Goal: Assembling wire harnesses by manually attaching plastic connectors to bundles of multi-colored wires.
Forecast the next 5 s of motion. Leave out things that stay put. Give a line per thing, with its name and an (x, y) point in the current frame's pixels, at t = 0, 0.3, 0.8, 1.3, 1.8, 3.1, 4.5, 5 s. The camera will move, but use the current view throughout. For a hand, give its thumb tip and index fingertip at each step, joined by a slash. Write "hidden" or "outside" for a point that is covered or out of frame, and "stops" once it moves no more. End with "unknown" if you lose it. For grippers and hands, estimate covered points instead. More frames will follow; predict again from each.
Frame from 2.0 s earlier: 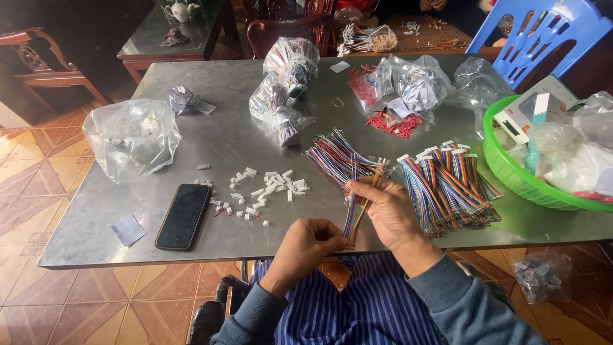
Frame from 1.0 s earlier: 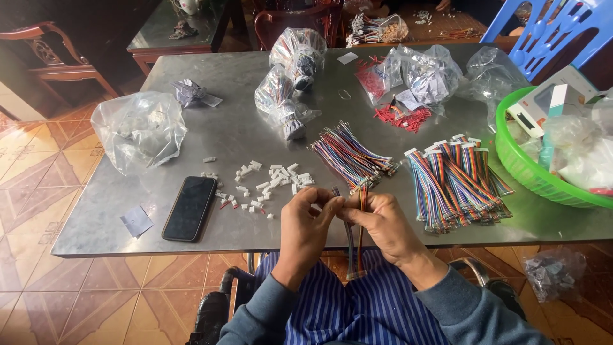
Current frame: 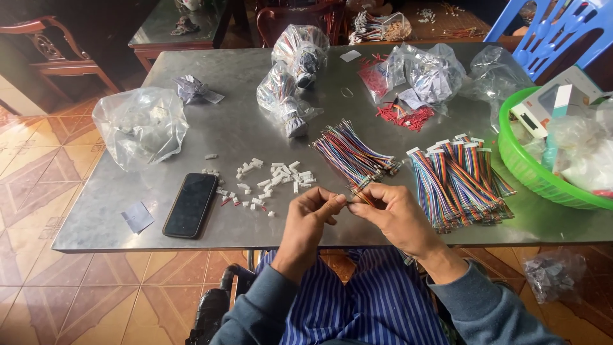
multi-colored ribbon wire bundle: (381, 222) (380, 228) (382, 217) (380, 209) (381, 211) (380, 205) (382, 207) (384, 208)
white plastic connector: hidden hidden hidden hidden (331, 181) (345, 182) (349, 185) (351, 186)
left hand: (346, 196)/(341, 204) (347, 195)/(346, 204) (317, 195)/(312, 184) (307, 186)/(306, 182) (333, 183)/(332, 175) (341, 180)/(345, 170) (344, 184)/(349, 172) (348, 190)/(351, 175)
right hand: (347, 208)/(351, 213) (347, 205)/(347, 208) (355, 195)/(354, 197) (349, 188)/(351, 193) (352, 191)/(355, 197) (354, 191)/(358, 200) (357, 189)/(367, 205) (359, 192)/(365, 202)

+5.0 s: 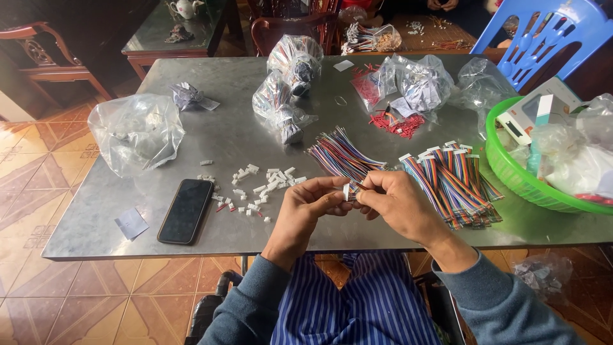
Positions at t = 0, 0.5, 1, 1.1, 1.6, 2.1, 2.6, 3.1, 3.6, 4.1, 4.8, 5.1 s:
left hand: (344, 195)/(347, 180) (340, 190)/(340, 173) (349, 191)/(348, 195) (349, 190)/(348, 197) (347, 191)/(347, 202) (346, 189)/(349, 196) (344, 187)/(348, 193) (343, 184)/(349, 197) (343, 187)/(349, 193) (339, 185)/(340, 176) stops
right hand: (355, 197)/(360, 207) (350, 197)/(356, 205) (348, 200)/(350, 208) (348, 199)/(350, 206) (349, 197)/(353, 204) (350, 196)/(356, 205) (348, 196)/(352, 205) (349, 197)/(353, 205) (351, 196)/(354, 204) (352, 194)/(353, 199) stops

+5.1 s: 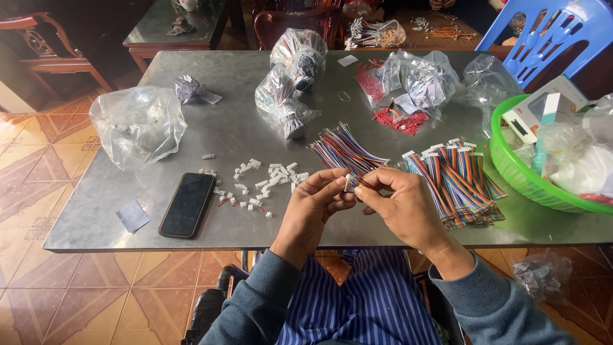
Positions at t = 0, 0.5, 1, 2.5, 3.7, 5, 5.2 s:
multi-colored ribbon wire bundle: (383, 209) (387, 213) (387, 213) (392, 221) (388, 217) (377, 196) (366, 183)
white plastic connector: (348, 183) (351, 183) (347, 183) (349, 183) (348, 181) (374, 149) (368, 137)
left hand: (344, 180)/(347, 173) (347, 185)/(350, 174) (345, 189)/(346, 174) (346, 189)/(347, 176) (343, 179)/(349, 190) (372, 210)/(367, 211) (369, 221)/(367, 227)
right hand: (354, 191)/(354, 195) (357, 190)/(360, 200) (355, 194)/(359, 198) (354, 193)/(358, 196) (351, 194)/(349, 196) (372, 159)/(371, 163) (376, 152)/(364, 157)

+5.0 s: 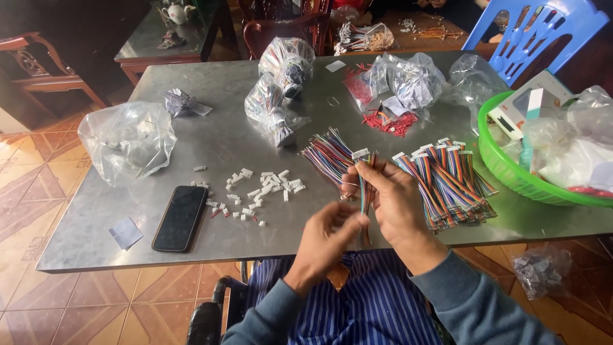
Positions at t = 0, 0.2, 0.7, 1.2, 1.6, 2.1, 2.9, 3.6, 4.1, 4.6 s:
multi-colored ribbon wire bundle: (366, 199) (354, 187) (342, 177) (348, 203) (354, 220) (349, 234) (364, 230) (377, 233) stops
white plastic connector: (360, 153) (354, 141) (334, 131) (343, 157) (334, 174) (332, 193) (332, 192) (331, 191) (333, 190) (337, 190)
left hand: (361, 213)/(357, 214) (360, 224)/(358, 231) (346, 214)/(342, 224) (355, 240)/(348, 247) (344, 221)/(318, 194) (342, 193)/(336, 196) (336, 189)/(334, 194) (328, 190)/(330, 184) (329, 189)/(333, 183) (331, 190)/(335, 184)
right hand: (359, 163)/(357, 167) (362, 156)/(351, 161) (339, 207)/(340, 207) (353, 180)/(353, 181) (348, 185)/(348, 189) (329, 201)/(332, 207) (335, 198)/(336, 206) (346, 195)/(346, 198) (345, 197)/(345, 202) (350, 196)/(349, 201)

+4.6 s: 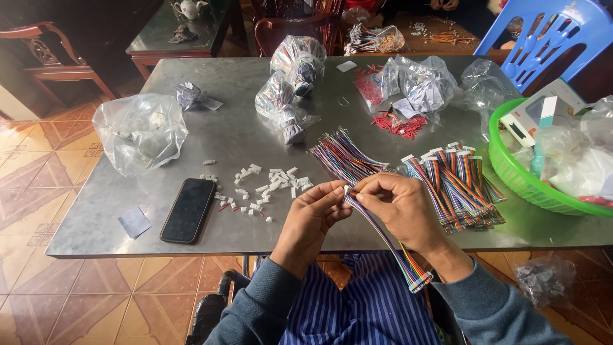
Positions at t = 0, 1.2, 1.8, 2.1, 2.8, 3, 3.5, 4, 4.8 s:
multi-colored ribbon wire bundle: (388, 237) (397, 234) (396, 235) (394, 230) (386, 231) (384, 235) (382, 234) (379, 247) (372, 249)
white plastic connector: (347, 191) (348, 193) (347, 191) (345, 188) (345, 190) (347, 193) (344, 194) (345, 203) (347, 201)
left hand: (342, 190)/(346, 185) (348, 197)/(347, 184) (346, 198)/(345, 185) (345, 196)/(344, 184) (343, 185)/(346, 184) (343, 187)/(347, 189) (341, 186)/(346, 198) (343, 189)/(342, 205) (345, 192)/(344, 210)
right hand: (361, 198)/(359, 202) (362, 191)/(361, 204) (361, 193)/(359, 200) (357, 195)/(359, 200) (352, 196)/(350, 200) (348, 195)/(344, 203) (345, 197)/(343, 207) (342, 210)/(344, 218) (340, 210)/(345, 222)

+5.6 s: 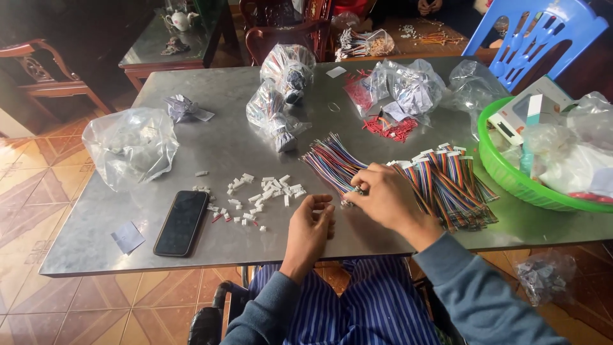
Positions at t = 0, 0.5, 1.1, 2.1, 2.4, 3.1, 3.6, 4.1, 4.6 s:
multi-colored ribbon wire bundle: hidden (326, 172) (329, 173) (346, 181) (349, 183) (348, 185) (353, 204) (353, 234) (361, 256)
left hand: (330, 208)/(331, 200) (335, 191)/(333, 191) (333, 214)/(325, 192) (336, 213)/(321, 186) (339, 216)/(322, 186) (338, 224)/(322, 189) (341, 242)/(331, 205) (331, 221)/(325, 208) (335, 217)/(329, 220)
right hand: (354, 192)/(356, 187) (347, 194)/(351, 196) (335, 206)/(331, 206) (334, 204)/(331, 203) (327, 210)/(328, 208) (327, 212)/(331, 211) (346, 188)/(354, 188) (337, 207)/(341, 209) (327, 235)/(335, 235)

